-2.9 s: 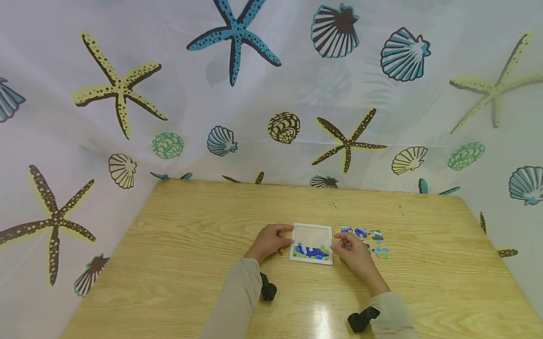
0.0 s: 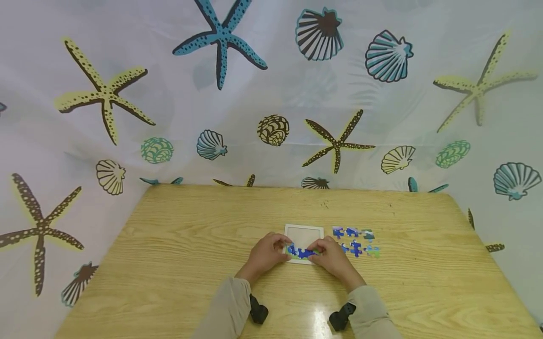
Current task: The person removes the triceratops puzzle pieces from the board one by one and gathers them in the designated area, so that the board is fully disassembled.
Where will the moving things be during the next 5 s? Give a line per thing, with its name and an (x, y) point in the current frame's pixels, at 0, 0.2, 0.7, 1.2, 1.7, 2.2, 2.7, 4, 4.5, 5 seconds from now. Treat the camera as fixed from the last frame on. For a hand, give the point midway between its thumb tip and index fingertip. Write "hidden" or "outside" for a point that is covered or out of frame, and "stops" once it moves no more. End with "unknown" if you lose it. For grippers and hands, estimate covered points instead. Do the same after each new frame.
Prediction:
blue puzzle piece with green corner: (291, 250) (290, 250) (288, 248) (260, 240) (242, 241) stops
left hand: (276, 242) (275, 240) (271, 235) (245, 228) (229, 229) (227, 229) (228, 229) (285, 244) stops

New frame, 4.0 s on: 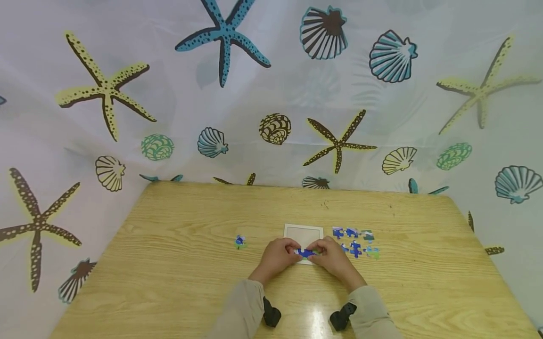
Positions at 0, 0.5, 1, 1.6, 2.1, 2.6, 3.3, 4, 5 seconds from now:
dark blue puzzle piece: (303, 253) (303, 253) (302, 252) (305, 253) (297, 250) (274, 240) (258, 238) stops
left hand: (285, 244) (284, 244) (284, 244) (284, 242) (276, 237) (255, 230) (242, 228) (241, 226) (280, 239)

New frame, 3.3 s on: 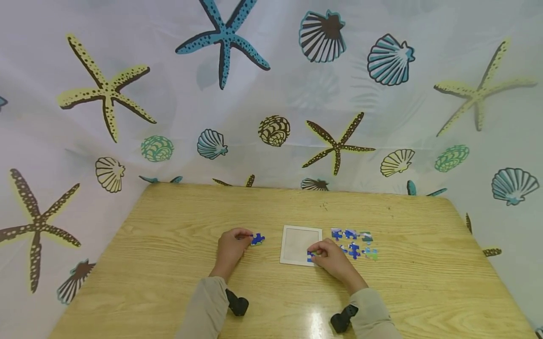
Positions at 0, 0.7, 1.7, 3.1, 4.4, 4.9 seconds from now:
blue and yellow-green puzzle piece: (311, 256) (311, 256) (311, 256) (313, 254) (300, 246) (271, 239)
left hand: (241, 229) (241, 227) (279, 240) (294, 246) (282, 234) (258, 227)

